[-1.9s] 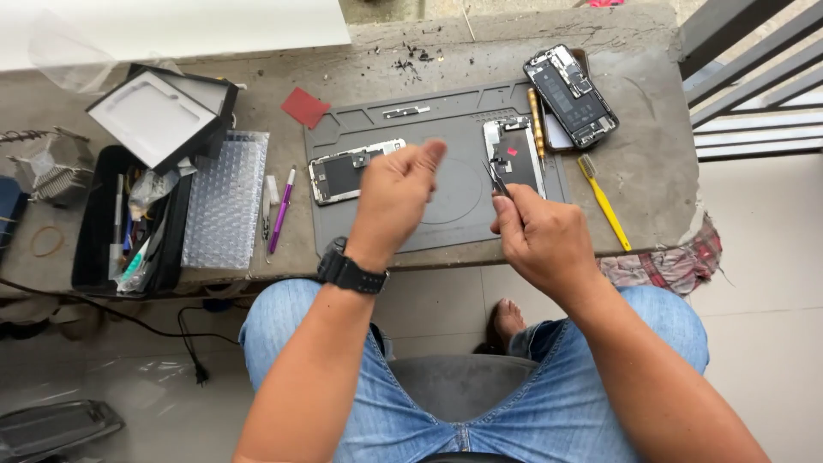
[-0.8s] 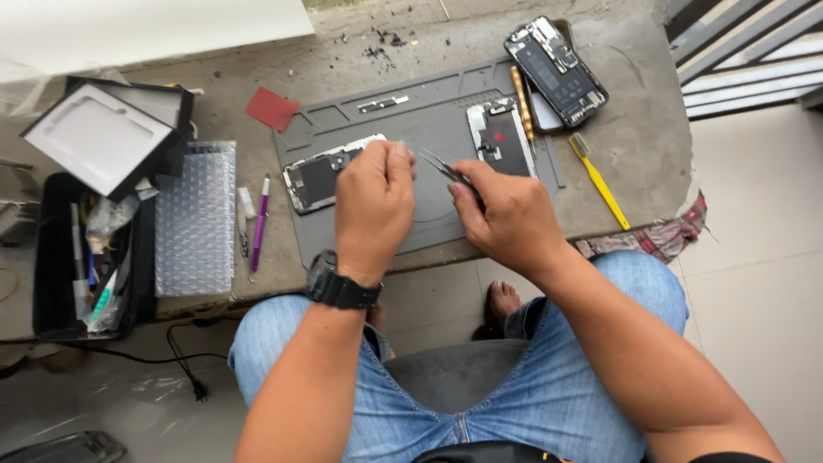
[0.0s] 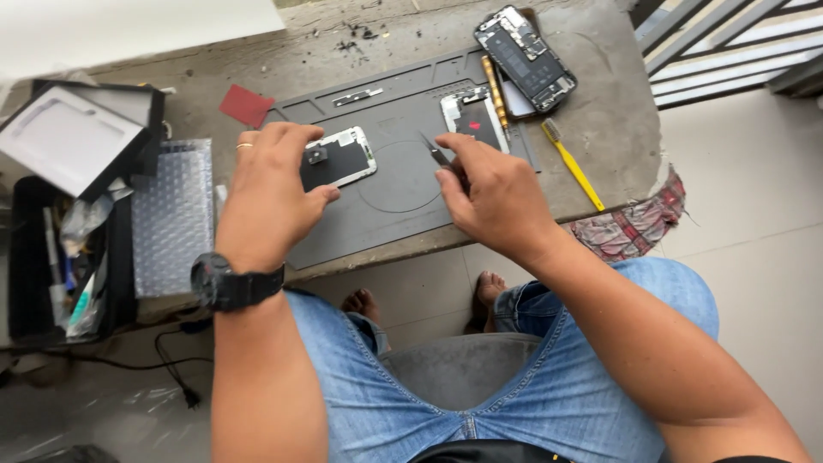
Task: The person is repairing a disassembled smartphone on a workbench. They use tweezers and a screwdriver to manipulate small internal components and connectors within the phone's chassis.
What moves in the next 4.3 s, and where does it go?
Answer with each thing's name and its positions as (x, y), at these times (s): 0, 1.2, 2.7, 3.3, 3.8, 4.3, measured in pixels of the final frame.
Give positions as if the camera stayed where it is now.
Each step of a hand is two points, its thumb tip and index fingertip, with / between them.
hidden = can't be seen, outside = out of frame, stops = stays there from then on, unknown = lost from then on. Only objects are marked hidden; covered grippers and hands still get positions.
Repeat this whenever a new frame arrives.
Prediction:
metal tweezers: (438, 156) (415, 156) (511, 122) (505, 124) (483, 132) (511, 114)
phone screen with silver border: (324, 162) (326, 164) (380, 162) (380, 157) (375, 154) (371, 155)
left hand: (331, 195)/(317, 135) (344, 200)/(319, 133) (399, 196)/(368, 125) (395, 192)/(368, 132) (397, 186)/(355, 99) (398, 190)/(353, 101)
right hand: (444, 170)/(438, 141) (416, 175)/(414, 145) (500, 131)/(495, 124) (496, 131)/(490, 135) (478, 143)/(476, 132) (503, 120)/(494, 115)

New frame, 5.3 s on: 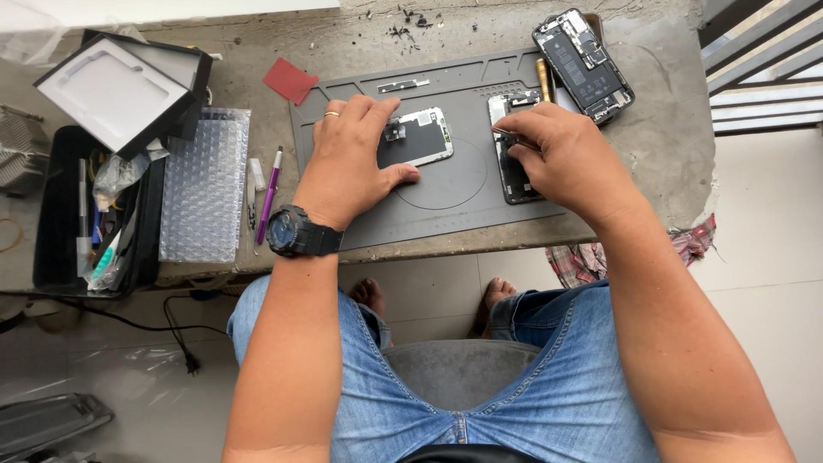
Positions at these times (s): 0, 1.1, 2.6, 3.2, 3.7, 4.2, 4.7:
metal tweezers: (517, 138) (545, 131) (558, 129) (548, 147) (549, 138) (544, 136) (514, 147)
phone screen with red sticker: (521, 147) (521, 147) (500, 161) (491, 169) (489, 164) (490, 172) (456, 187)
left hand: (417, 175)/(396, 103) (370, 124)/(386, 128) (468, 197)/(475, 159) (524, 229)/(477, 166) (512, 218)/(470, 147) (468, 217)/(464, 167) (420, 216)/(431, 193)
right hand: (514, 148)/(495, 125) (539, 137)/(524, 123) (552, 142)/(533, 147) (530, 160)/(519, 165) (538, 149)/(516, 155) (535, 144)/(523, 143) (499, 159)/(493, 174)

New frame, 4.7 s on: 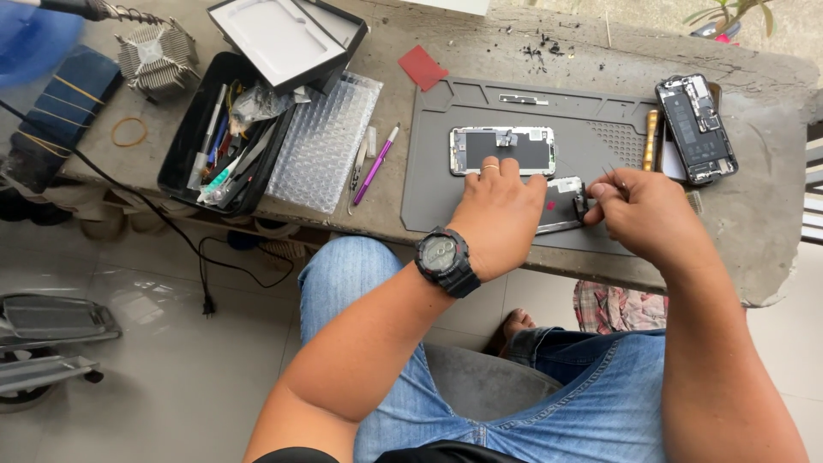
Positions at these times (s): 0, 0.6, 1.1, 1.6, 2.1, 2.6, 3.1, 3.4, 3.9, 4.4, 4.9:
metal tweezers: (617, 184) (610, 185) (594, 190) (591, 194) (585, 197) (580, 197) (600, 188) (603, 184) (594, 179) stops
phone screen with red sticker: (540, 207) (510, 211) (508, 210) (507, 211) (507, 210) (502, 209) (510, 209) stops
left hand: (504, 223)/(522, 205) (579, 266)/(590, 212) (567, 269)/(576, 224) (564, 270)/(574, 223) (560, 279)/(570, 230) (540, 301)/(552, 245) (495, 155)/(511, 137) (487, 162)/(500, 146) (485, 182)/(493, 173) (548, 209)/(552, 195) (526, 202)/(520, 203)
right hand: (600, 190)/(587, 203) (590, 195)/(584, 204) (585, 205)/(578, 211) (582, 205)/(573, 211) (581, 205)/(572, 205) (575, 206)/(565, 207) (595, 202)/(588, 190) (595, 198)/(597, 186) (592, 196)/(597, 185) (599, 195)/(599, 179) (599, 195)/(597, 178)

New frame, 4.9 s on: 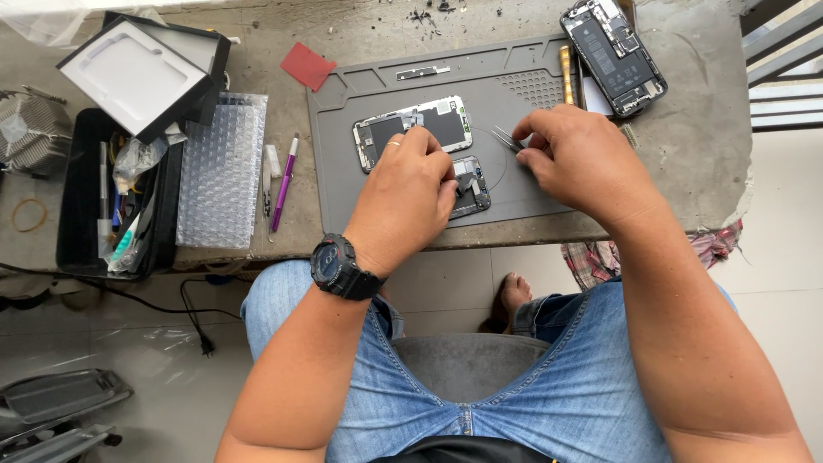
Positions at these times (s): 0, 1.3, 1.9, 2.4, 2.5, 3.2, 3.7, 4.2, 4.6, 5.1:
left hand: (446, 184)/(441, 187) (444, 226)/(441, 174) (440, 228)/(450, 163) (441, 231)/(449, 163) (442, 232)/(449, 161) (442, 232)/(441, 168) (442, 230)/(441, 170) (442, 230)/(441, 170) (440, 229)/(440, 170) (445, 183)/(454, 149)
right hand: (526, 155)/(521, 137) (495, 203)/(491, 182) (495, 207)/(493, 184) (497, 208)/(494, 188) (497, 209)/(495, 189) (494, 207)/(492, 189) (492, 204)/(483, 176) (506, 210)/(494, 194) (511, 208)/(499, 209) (616, 122)/(607, 111)

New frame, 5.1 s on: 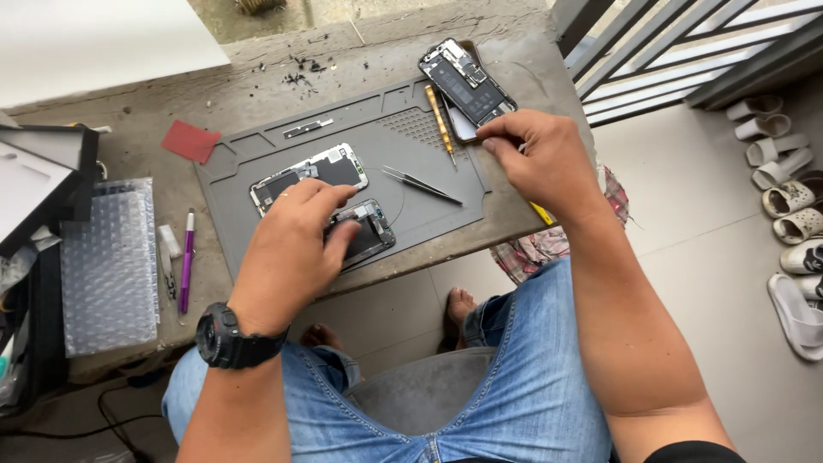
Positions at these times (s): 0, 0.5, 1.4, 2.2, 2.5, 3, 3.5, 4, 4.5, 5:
red screwdriver: hidden hidden hidden hidden hidden (53, 321) (53, 321) (53, 321) outside outside
left hand: (351, 224)/(352, 192) (327, 184)/(327, 166) (327, 187)/(329, 174) (183, 206)/(196, 221) outside outside (153, 381)/(16, 375) (194, 388)/(91, 381) (204, 376)/(114, 368) (144, 382)/(92, 372)
right hand: (485, 142)/(475, 135) (454, 160)/(452, 146) (445, 154)/(449, 137) (377, 195)/(367, 193) (345, 205)/(335, 209) (302, 233)/(292, 238) (166, 299)/(139, 316) (42, 294)/(41, 346) (51, 322)/(73, 330) outside

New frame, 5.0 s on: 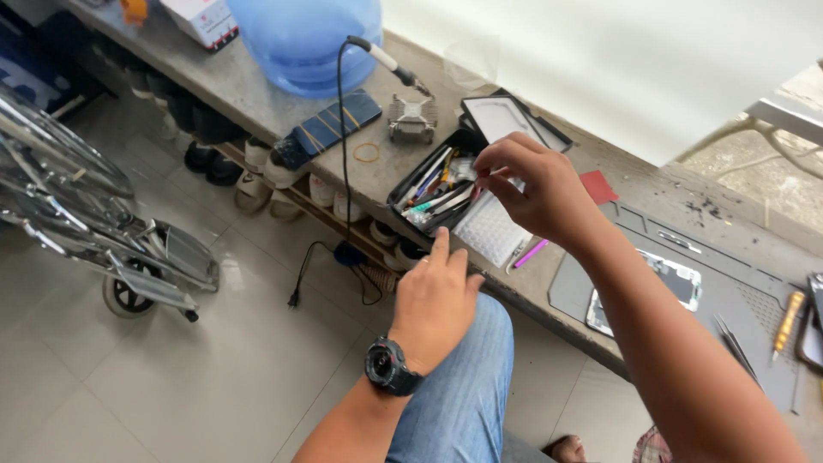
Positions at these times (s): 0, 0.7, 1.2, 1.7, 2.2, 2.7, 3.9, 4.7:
red screwdriver: (478, 185) (774, 311) (794, 396) (785, 375) (772, 370) (775, 361) (777, 358) (730, 346)
left hand: (477, 283)/(459, 253) (693, 304)/(680, 308) (672, 327)/(679, 320) (661, 357)/(661, 350) (662, 356)/(661, 345) (651, 348)/(657, 341) (637, 352)/(652, 326) (635, 350)/(649, 324)
right hand: (485, 180)/(475, 168) (740, 301)/(737, 288) (773, 382)/(770, 383) (762, 359)/(759, 356) (750, 351)/(745, 349) (772, 351)/(754, 345) (775, 346)/(759, 342) (733, 357)/(739, 344)

